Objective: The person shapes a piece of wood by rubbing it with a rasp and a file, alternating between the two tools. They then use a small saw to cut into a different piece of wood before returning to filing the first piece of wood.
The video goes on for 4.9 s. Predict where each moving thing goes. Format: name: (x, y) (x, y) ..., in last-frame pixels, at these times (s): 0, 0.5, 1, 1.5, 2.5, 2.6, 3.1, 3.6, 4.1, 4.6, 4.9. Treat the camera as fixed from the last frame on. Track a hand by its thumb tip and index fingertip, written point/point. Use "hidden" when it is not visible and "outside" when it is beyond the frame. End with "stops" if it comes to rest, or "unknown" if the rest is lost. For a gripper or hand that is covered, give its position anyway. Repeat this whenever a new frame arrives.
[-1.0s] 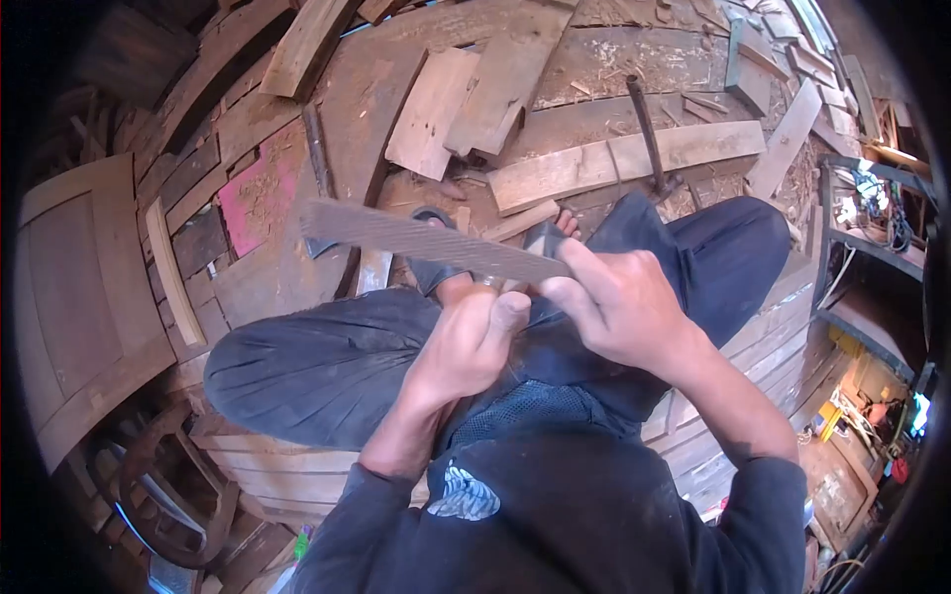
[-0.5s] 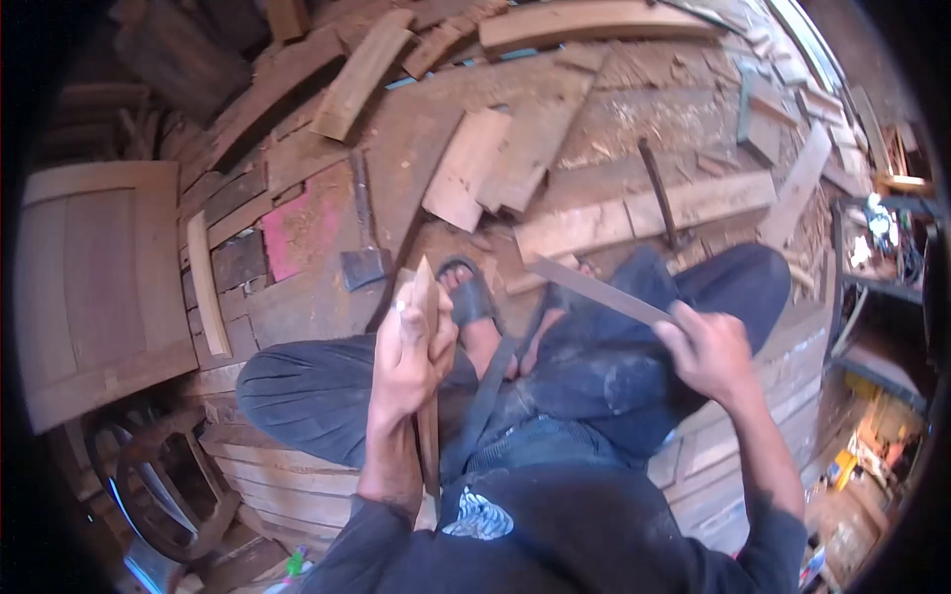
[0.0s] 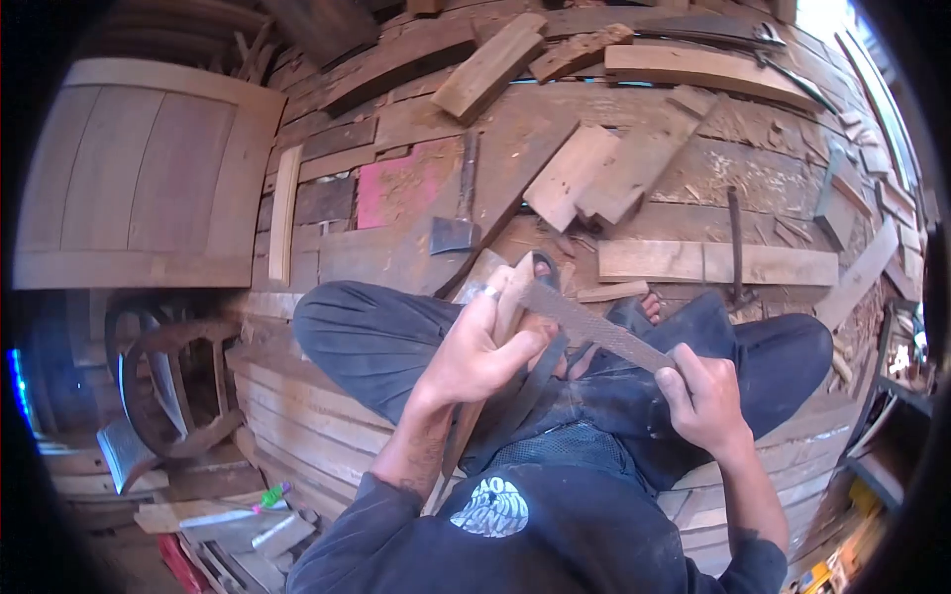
long flat metal rasp: (602, 330) (522, 306) (508, 301) (554, 310) (555, 315) (574, 315) (562, 286) (781, 215) (715, 229) (648, 218) (640, 220)
thin curved wooden strip with pointed tip: (478, 379) (523, 403) (514, 404) (487, 389) (503, 383) (504, 381) (446, 348) (587, 46) (504, 208) (497, 212) (488, 210)
left hand: (552, 324)/(541, 272) (597, 351)/(603, 325) (588, 347)/(595, 334) (535, 338)/(538, 333) (558, 340)/(554, 326) (561, 340)/(558, 323) (500, 261)/(487, 229) (626, 52)/(601, 44) (633, 175)/(637, 158) (614, 184)/(603, 177) (612, 181)/(602, 177)
right hand: (659, 368)/(677, 373) (623, 343)/(656, 349) (604, 340)/(635, 341) (629, 339)/(653, 339) (628, 348)/(650, 346) (635, 353)/(656, 351) (628, 350)/(639, 339) (731, 296)/(738, 257) (701, 303)/(725, 253) (652, 273)/(663, 229) (647, 288)/(655, 244)

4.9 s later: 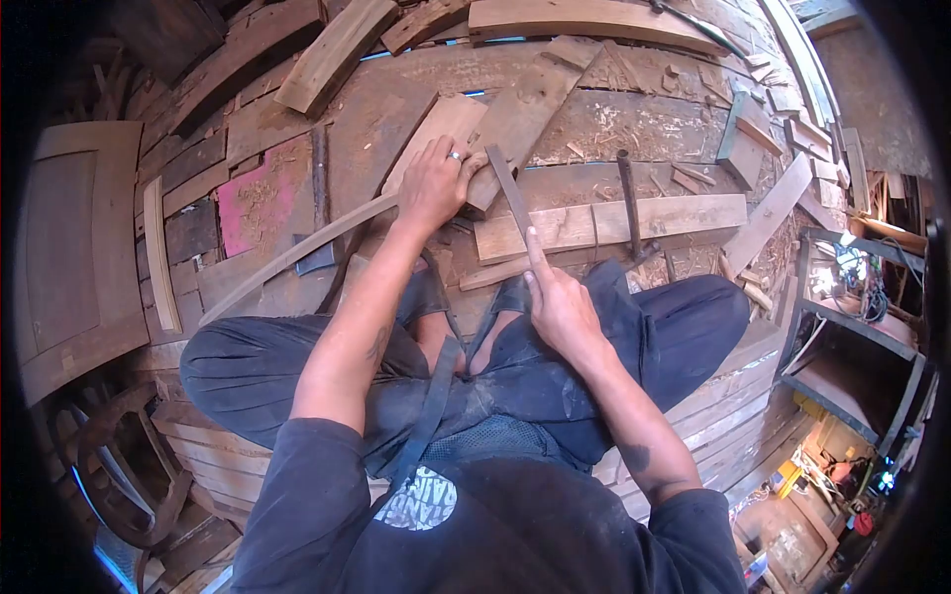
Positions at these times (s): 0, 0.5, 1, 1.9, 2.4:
long flat metal rasp: (514, 205) (499, 191) (496, 178) (499, 190) (502, 189)
right hand: (532, 279)/(535, 229) (519, 266)/(519, 212) (510, 244)/(515, 194) (515, 263)/(518, 213) (517, 257)/(523, 209)

